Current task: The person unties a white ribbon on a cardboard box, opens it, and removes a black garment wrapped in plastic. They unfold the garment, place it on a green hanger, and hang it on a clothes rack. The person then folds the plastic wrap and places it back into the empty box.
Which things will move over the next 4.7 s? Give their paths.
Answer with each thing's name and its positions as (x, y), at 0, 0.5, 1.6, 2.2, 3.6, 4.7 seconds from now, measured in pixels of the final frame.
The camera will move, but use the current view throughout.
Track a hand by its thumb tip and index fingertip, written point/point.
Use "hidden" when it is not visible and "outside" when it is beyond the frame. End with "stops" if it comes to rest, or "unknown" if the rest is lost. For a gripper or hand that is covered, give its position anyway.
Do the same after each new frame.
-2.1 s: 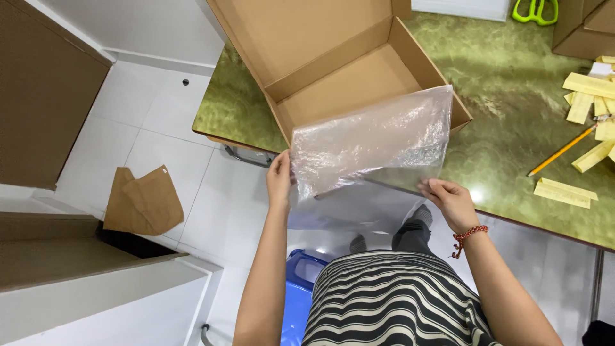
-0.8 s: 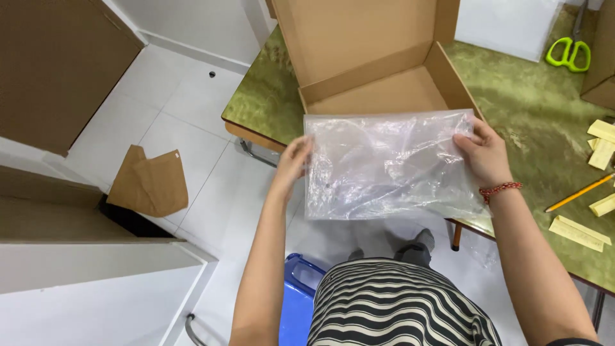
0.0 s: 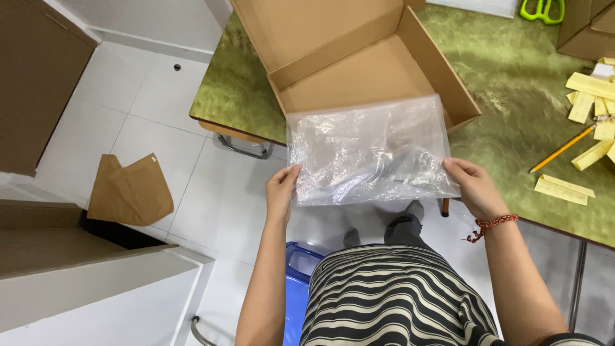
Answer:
clear plastic bag: (370, 152) (372, 151) (358, 164) (447, 122) outside outside
left hand: (298, 166)/(300, 170) (290, 158)/(288, 157) (297, 176)/(296, 176) (381, 125)/(365, 113) (391, 107)/(383, 86) (309, 170)/(286, 156)
right hand: (445, 163)/(437, 163) (457, 142)/(461, 141) (420, 167)/(421, 172) (521, 142)/(519, 149) outside outside

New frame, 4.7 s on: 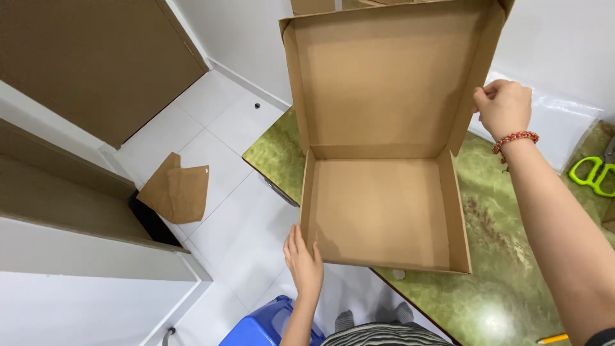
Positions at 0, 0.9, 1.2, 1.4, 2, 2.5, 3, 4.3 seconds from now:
brown cardboard box: (382, 163) (400, 191) (397, 197) (392, 207) (392, 210) (396, 209) (420, 191) (420, 182)
left hand: (312, 244)/(297, 224) (306, 221)/(302, 207) (293, 231)/(305, 224) (285, 235)/(296, 228) (313, 228)/(309, 218) (284, 222)/(299, 209) (263, 195)/(284, 176) (277, 190)/(285, 167)
right hand: (482, 91)/(476, 103) (512, 230)/(509, 212) (501, 297)/(495, 257) (472, 315)/(467, 317) (483, 258)/(482, 249) (512, 246)/(489, 236) (614, 237)/(583, 252) (596, 243)/(580, 208)

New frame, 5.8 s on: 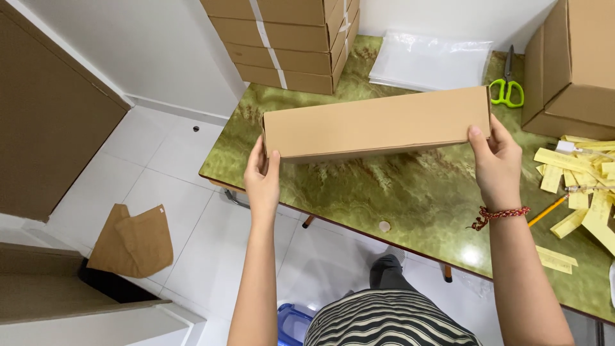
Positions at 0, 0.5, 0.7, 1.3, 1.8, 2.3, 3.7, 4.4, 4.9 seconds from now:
brown cardboard box: (377, 125) (365, 150) (379, 151) outside outside outside outside stops
left hand: (275, 153)/(261, 138) (280, 177)/(281, 189) (291, 181)/(283, 191) (453, 122)/(446, 120) outside/(568, 51) (582, 82)/(551, 62) (488, 112)/(478, 109) (278, 91)/(283, 82) outside
right hand: (473, 129)/(480, 108) (450, 178)/(449, 186) (448, 190)/(454, 192) outside outside outside (606, 116)/(590, 106) (396, 72)/(387, 68) outside

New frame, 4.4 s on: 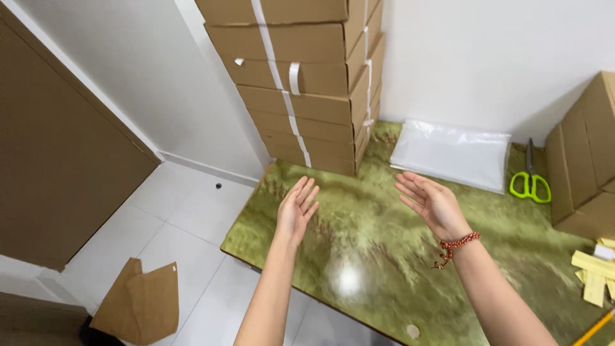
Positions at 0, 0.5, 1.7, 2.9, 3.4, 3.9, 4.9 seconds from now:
brown cardboard box: (283, 10) (283, 10) outside (348, 233) (357, 245) stops
white ribbon: (258, 12) (258, 12) outside (340, 233) (350, 245) stops
yellow paper slip: hidden outside outside (350, 221) (361, 232) (362, 230) (357, 245)
left hand: (301, 189)/(305, 177) (267, 103)/(274, 90) (251, 77)/(263, 76) (269, 250)/(276, 260) (291, 263)/(279, 259) (335, 252)/(330, 235) (366, 239)/(374, 243)
right hand: (416, 182)/(406, 173) (360, 50)/(352, 49) outside (406, 230)/(413, 235) (417, 233)/(427, 221) (378, 225)/(382, 225) (374, 227)/(373, 217)

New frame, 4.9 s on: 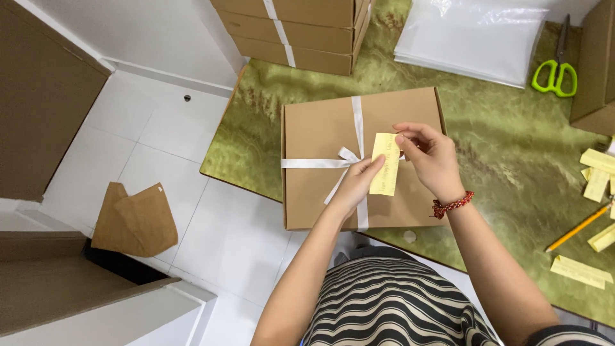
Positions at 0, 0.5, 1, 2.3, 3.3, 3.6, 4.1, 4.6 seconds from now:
yellow paper slip: (385, 164) (437, 183) (558, 164) outside outside outside outside outside
left hand: (387, 154)/(395, 158) (435, 184)/(430, 185) (539, 165)/(518, 148) outside outside outside outside outside
right hand: (398, 139)/(397, 127) (456, 158)/(465, 140) (569, 169)/(591, 156) outside outside outside outside outside

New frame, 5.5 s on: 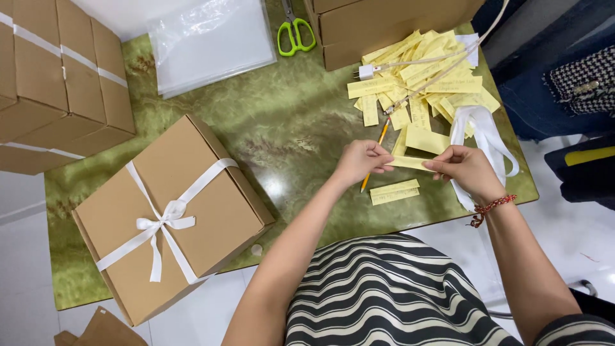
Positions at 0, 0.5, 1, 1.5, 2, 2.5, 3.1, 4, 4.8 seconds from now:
white ribbon: (161, 222) (161, 222) (161, 222) (161, 222) (164, 219) (154, 231) (145, 223) (194, 201) (179, 199)
yellow paper slip: (410, 162) (409, 166) (396, 167) (396, 167) hidden hidden hidden hidden hidden
left hand: (393, 158)/(391, 159) (385, 163)/(386, 161) (289, 158)/(296, 153) (170, 248)/(165, 242) (169, 243)/(160, 231) (96, 284)/(55, 293) (143, 265)/(139, 256) (145, 264)/(138, 253) (143, 208)/(155, 199)
right hand: (425, 165)/(434, 168) (431, 165)/(432, 163) (408, 154)/(407, 150) (220, 213)/(215, 210) (190, 223)/(186, 218) (195, 217)/(198, 214) (186, 240)/(197, 227) (283, 157)/(279, 147) (200, 214)/(207, 196)

